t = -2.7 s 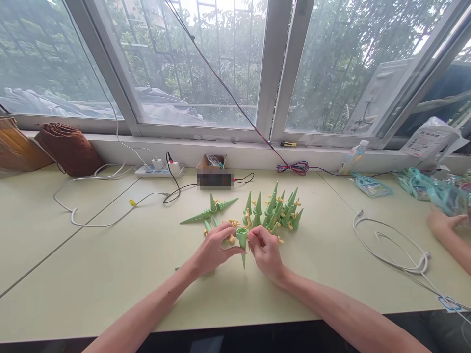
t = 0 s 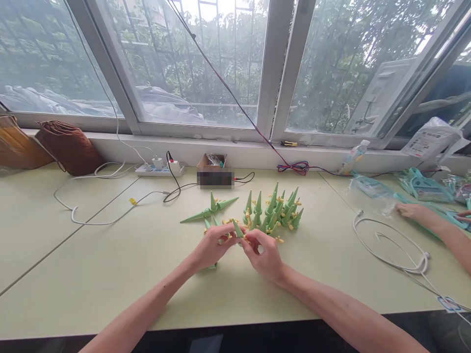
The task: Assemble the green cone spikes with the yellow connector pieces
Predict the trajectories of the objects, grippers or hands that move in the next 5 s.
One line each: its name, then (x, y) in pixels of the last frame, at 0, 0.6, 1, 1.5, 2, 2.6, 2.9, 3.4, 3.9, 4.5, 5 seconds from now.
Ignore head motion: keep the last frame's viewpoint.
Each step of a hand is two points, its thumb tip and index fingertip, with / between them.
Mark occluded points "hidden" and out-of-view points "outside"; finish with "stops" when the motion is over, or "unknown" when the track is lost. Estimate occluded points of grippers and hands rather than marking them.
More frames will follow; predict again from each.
green cone spike: (238, 231) (238, 233) (237, 233) (237, 233) (237, 234) (229, 236) (227, 237) (226, 240) (225, 246) stops
left hand: (240, 236)/(243, 241) (240, 241)/(249, 241) (239, 239)/(246, 241) (238, 240)/(243, 241) (237, 240)/(244, 240) (233, 238)/(232, 238) (232, 241)/(230, 241) (233, 240)/(229, 240) (224, 222)/(226, 225) (226, 229)/(229, 232) (225, 233)/(231, 235)
right hand: (243, 242)/(245, 246) (241, 246)/(246, 254) (240, 247)/(243, 253) (240, 247)/(242, 254) (240, 247)/(242, 255) (246, 235)/(241, 233) (246, 235)/(240, 231) (245, 237)/(239, 234) (244, 238)/(235, 232) (243, 242)/(233, 237) (242, 244)/(233, 244)

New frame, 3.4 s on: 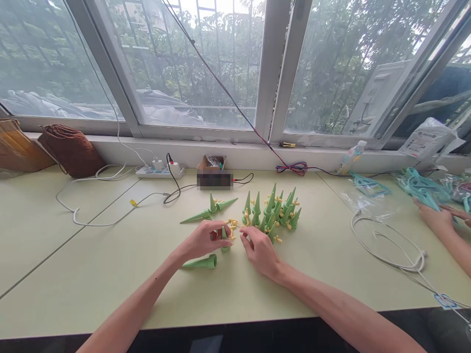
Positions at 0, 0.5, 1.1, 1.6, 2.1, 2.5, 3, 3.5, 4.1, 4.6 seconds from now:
left hand: (232, 240)/(228, 240) (223, 222)/(225, 225) (225, 229)/(229, 233) (225, 233)/(230, 235) (225, 236)/(230, 236) (225, 231)/(230, 232) (232, 233)/(233, 234) (223, 219)/(227, 232) (234, 239)/(225, 244) (231, 232)/(224, 241)
right hand: (244, 237)/(238, 234) (243, 239)/(234, 232) (242, 242)/(232, 237) (241, 244)/(232, 244) (240, 244)/(232, 244) (240, 241)/(234, 238) (239, 237)/(234, 238) (242, 235)/(240, 241) stops

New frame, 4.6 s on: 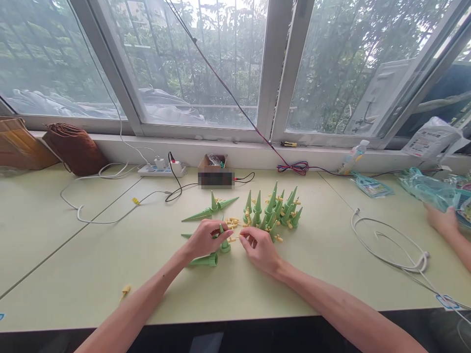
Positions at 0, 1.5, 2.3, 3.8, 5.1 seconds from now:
green cone spike: (224, 242) (227, 241) (230, 243) (230, 235) (232, 236)
left hand: (232, 231)/(225, 239) (233, 231)/(227, 238) (236, 231)/(232, 236) (236, 237)/(239, 234) (239, 240)/(235, 243)

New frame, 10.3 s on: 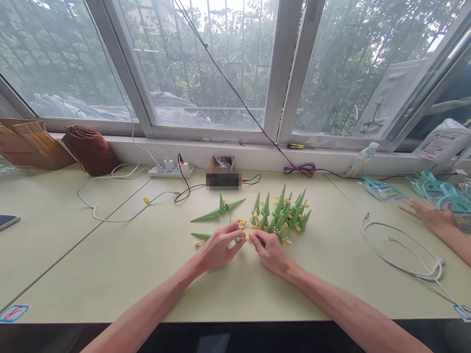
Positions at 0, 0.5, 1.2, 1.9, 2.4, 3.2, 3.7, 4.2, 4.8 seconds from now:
green cone spike: (237, 239) (237, 239) (237, 238) (237, 242) (241, 248) (240, 245) (236, 207) (245, 212) (245, 212)
left hand: (244, 240)/(244, 242) (243, 239)/(244, 240) (243, 238)/(244, 240) (243, 241)/(244, 243) (237, 242)/(243, 247) (240, 240)/(243, 244) (242, 203)/(236, 211) (251, 200)/(241, 212) (200, 241)/(194, 248)

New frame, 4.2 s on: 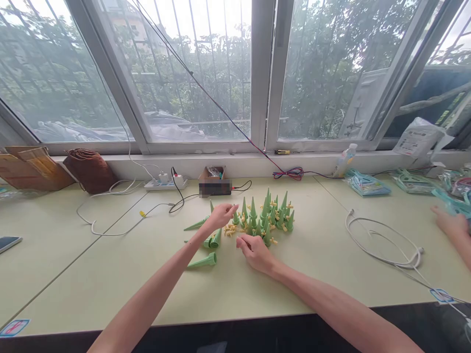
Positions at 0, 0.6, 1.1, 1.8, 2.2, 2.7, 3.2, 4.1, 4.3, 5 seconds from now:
green cone spike: (218, 237) (218, 237) (218, 237) hidden hidden (221, 231) (217, 223) (212, 226) (214, 226) (215, 228)
left hand: (240, 206)/(232, 218) (193, 249)/(188, 256) (218, 235)/(212, 242) (225, 231)/(217, 235) (222, 235)/(218, 235) (222, 233)/(220, 230) (221, 217)/(224, 217) (218, 212)/(221, 218) (218, 213)/(222, 218) (221, 215)/(223, 222)
right hand: (238, 239)/(239, 252) (238, 241)/(242, 254) (237, 243)/(242, 254) (238, 245)/(243, 255) (238, 246)/(244, 255) (238, 249)/(240, 256) (238, 244)/(232, 244) (242, 243)/(233, 242) (242, 242)/(233, 240) (236, 242)/(234, 245)

